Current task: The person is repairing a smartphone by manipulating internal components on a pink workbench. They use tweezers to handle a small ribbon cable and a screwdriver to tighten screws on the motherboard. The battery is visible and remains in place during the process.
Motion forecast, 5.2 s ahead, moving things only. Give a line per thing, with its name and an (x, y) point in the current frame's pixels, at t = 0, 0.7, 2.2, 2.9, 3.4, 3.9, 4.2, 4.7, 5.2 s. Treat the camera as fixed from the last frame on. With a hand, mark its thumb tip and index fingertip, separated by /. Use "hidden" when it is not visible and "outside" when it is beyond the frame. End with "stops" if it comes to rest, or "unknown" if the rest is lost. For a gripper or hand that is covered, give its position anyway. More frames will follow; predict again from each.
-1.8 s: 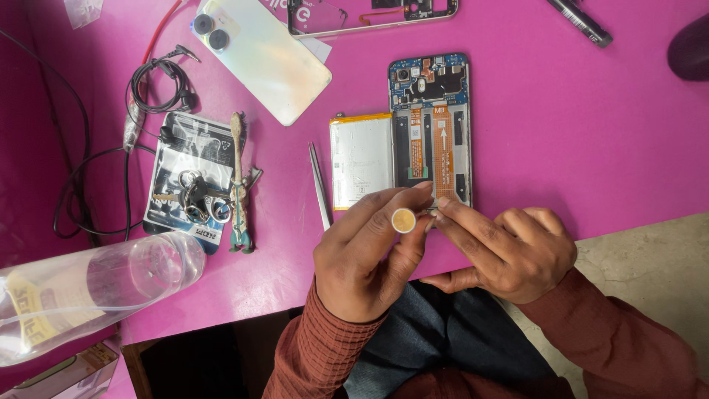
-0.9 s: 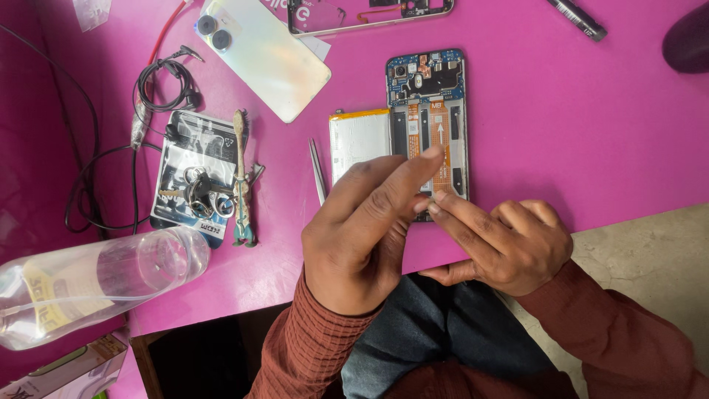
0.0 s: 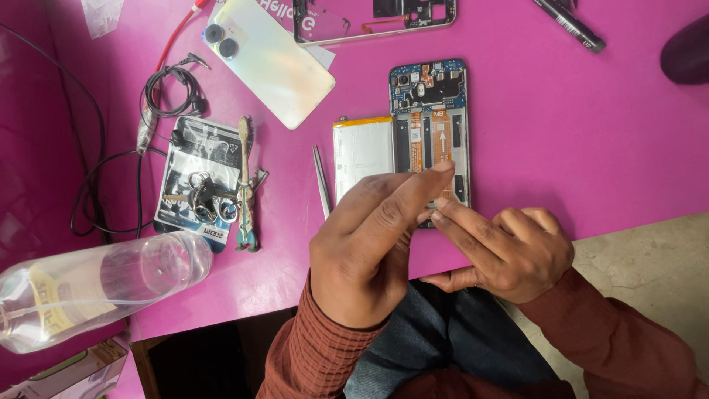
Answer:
left hand: (410, 211)/(444, 163) (416, 216)/(448, 160) (428, 226)/(452, 176) (414, 234)/(459, 175) (385, 254)/(393, 210) (415, 222)/(399, 218) (424, 224)/(406, 219) (441, 247)/(421, 233) (435, 267)/(400, 247)
right hand: (424, 279)/(444, 209) (425, 279)/(441, 212) (425, 281)/(449, 216) (427, 278)/(448, 208) (423, 276)/(445, 207) (423, 280)/(457, 219) (428, 282)/(453, 218) (425, 278)/(466, 239) (428, 290)/(487, 250)

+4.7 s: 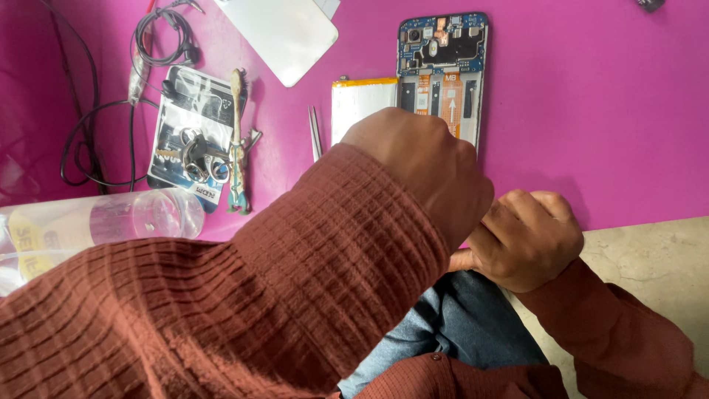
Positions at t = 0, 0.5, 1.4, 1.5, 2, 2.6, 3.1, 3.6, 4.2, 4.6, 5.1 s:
gold precision screwdriver: hidden hidden hidden hidden (298, 244) (301, 244) (408, 210) (416, 207) (332, 197) (362, 276) (309, 167)
left hand: (444, 223)/(423, 207) (435, 244)/(400, 220) (392, 239)/(391, 213) (334, 263)/(345, 197) (314, 271)/(308, 242) (318, 273)/(318, 234) (406, 238)/(414, 207) (414, 214)/(416, 184) (353, 217)/(325, 182) (361, 255)/(366, 252) (355, 196)/(298, 169)
right hand: (425, 255)/(473, 218) (426, 267)/(494, 232) (425, 253)/(456, 188) (427, 250)/(456, 182) (434, 252)/(429, 199) (442, 264)/(455, 193) (437, 259)/(470, 182) (435, 240)/(459, 166) (464, 255)/(458, 206) (470, 259)/(474, 221) (451, 255)/(454, 190)

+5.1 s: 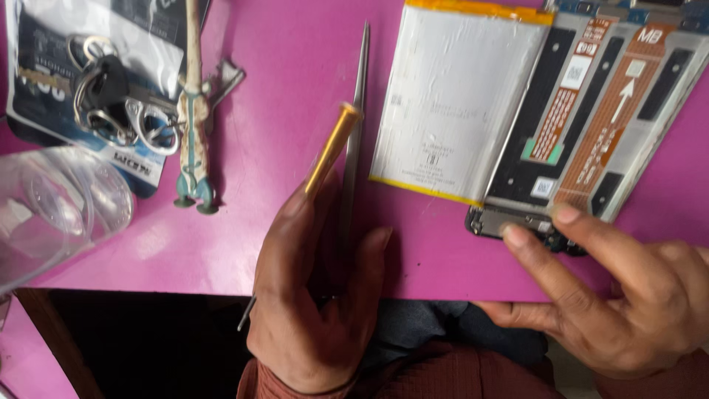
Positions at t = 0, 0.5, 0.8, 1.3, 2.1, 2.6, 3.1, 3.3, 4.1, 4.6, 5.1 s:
gold precision screwdriver: (312, 186) (272, 209) stops
opened smartphone with exposed circuit board: (598, 94) (605, 147) (624, 171) (622, 150) (644, 131) (646, 128) (650, 125) (638, 132) (685, 115) (685, 148) (607, 158)
silver phone battery with yellow edges: (460, 102) (460, 102) (460, 102) (460, 102) (508, 62) (517, 75) (499, 81) (489, 66) (518, 78) (506, 118) (474, 139)
left hand: (379, 235)/(294, 198) (381, 257)/(361, 249) (515, 317)/(563, 298) (525, 290)/(569, 281) (576, 345)/(610, 291) (619, 384)/(651, 335) outside/(681, 373) unknown
right hand: (486, 304)/(517, 229) (573, 286)/(600, 223) (585, 297)/(603, 260) (586, 294)/(644, 259) (600, 283)/(639, 262) (601, 277)/(642, 247) (629, 299)/(669, 235) (605, 299)/(655, 248) outside/(686, 341) unknown

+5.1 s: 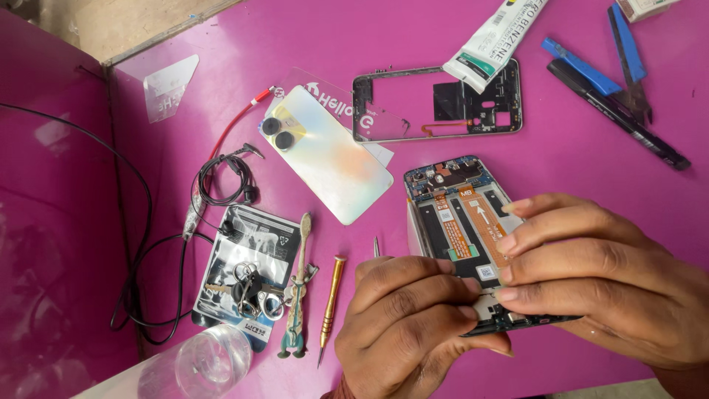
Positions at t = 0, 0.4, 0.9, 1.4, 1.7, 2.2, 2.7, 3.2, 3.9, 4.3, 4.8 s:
gold precision screwdriver: (330, 308) (330, 308) (330, 308) (330, 308) (330, 308) (327, 261) (397, 321) (423, 310) (447, 325) (470, 303) (462, 330)
opened smartphone with exposed circuit board: (470, 233) (481, 242) (472, 229) stops
silver phone battery with yellow edges: (414, 236) (413, 245) (400, 250) stops
left hand: (508, 346)/(468, 317) (469, 336)/(467, 316) (441, 344)/(444, 308) (465, 338)/(449, 298) (348, 330)/(329, 307) (323, 285)/(315, 270) (408, 324)/(400, 304) (440, 314)/(432, 295) (465, 319)/(457, 304) (463, 306)/(459, 247) (460, 293)/(456, 269)
right hand: (508, 314)/(509, 291) (513, 327)/(503, 310) (498, 333)/(493, 304) (491, 340)/(489, 304) (478, 326)/(492, 284) (493, 324)/(490, 299) (489, 327)/(487, 296) (491, 329)/(488, 298) (491, 328)/(488, 293) (496, 329)/(486, 294) (495, 329)/(487, 300)

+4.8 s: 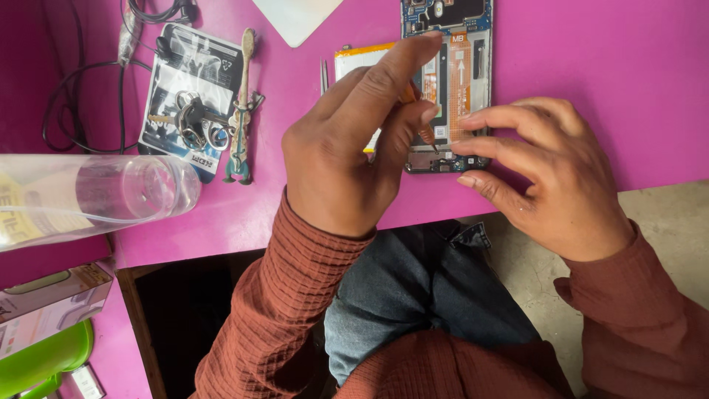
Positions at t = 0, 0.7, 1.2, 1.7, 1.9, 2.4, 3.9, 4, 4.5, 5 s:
gold precision screwdriver: (419, 115) (281, 204) (236, 150) (230, 119) (235, 123) (241, 89) stops
opened smartphone with exposed circuit board: (452, 78) (452, 78) (452, 78) (452, 78) (452, 78) (424, 85) (424, 83) (423, 85) (428, 84) (422, 80)
silver phone battery with yellow edges: (357, 63) (357, 63) (357, 63) (357, 63) (357, 63) (348, 92) (424, 84) (424, 85) (429, 99) (422, 97)
left hand: (426, 109)/(422, 52) (302, 225)/(264, 220) (263, 183)/(254, 176) (269, 167)/(261, 142) (280, 168)/(264, 138) (390, 121)/(317, 108) (443, 118)/(422, 72) (459, 115)/(423, 72) (479, 154)/(426, 98) (468, 145)/(407, 98)
right hand: (461, 181)/(457, 149) (458, 183)/(452, 149) (476, 176)/(472, 144) (470, 117)/(501, 75) (446, 119)/(488, 32) (452, 107)/(446, 86) (469, 122)/(471, 88) (471, 126)/(470, 92) (471, 121)/(474, 86) (465, 116)/(467, 73)

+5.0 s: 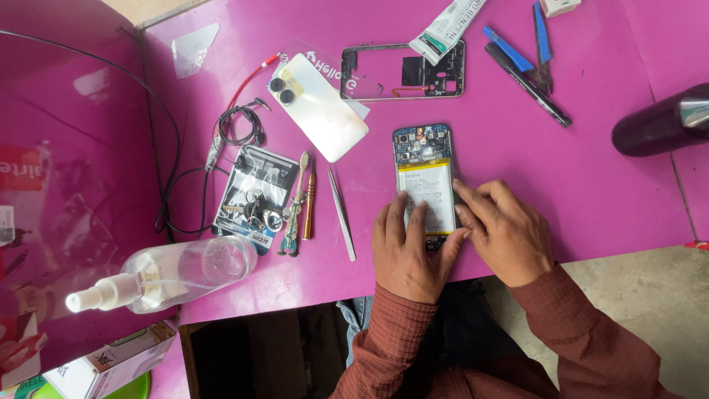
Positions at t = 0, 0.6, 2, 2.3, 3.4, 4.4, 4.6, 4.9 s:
left hand: (462, 233)/(417, 202) (421, 223)/(422, 198) (419, 190)/(427, 144) (417, 265)/(408, 233) (470, 195)/(431, 149) (458, 172)/(448, 134) (464, 252)/(409, 195) (476, 241)/(425, 202)
right hand: (458, 211)/(456, 183) (458, 211)/(461, 177) (455, 217)/(458, 201) (455, 215)/(455, 196) (454, 212)/(455, 200) (460, 202)/(459, 183) (519, 264)/(521, 254) (510, 395)/(509, 363)

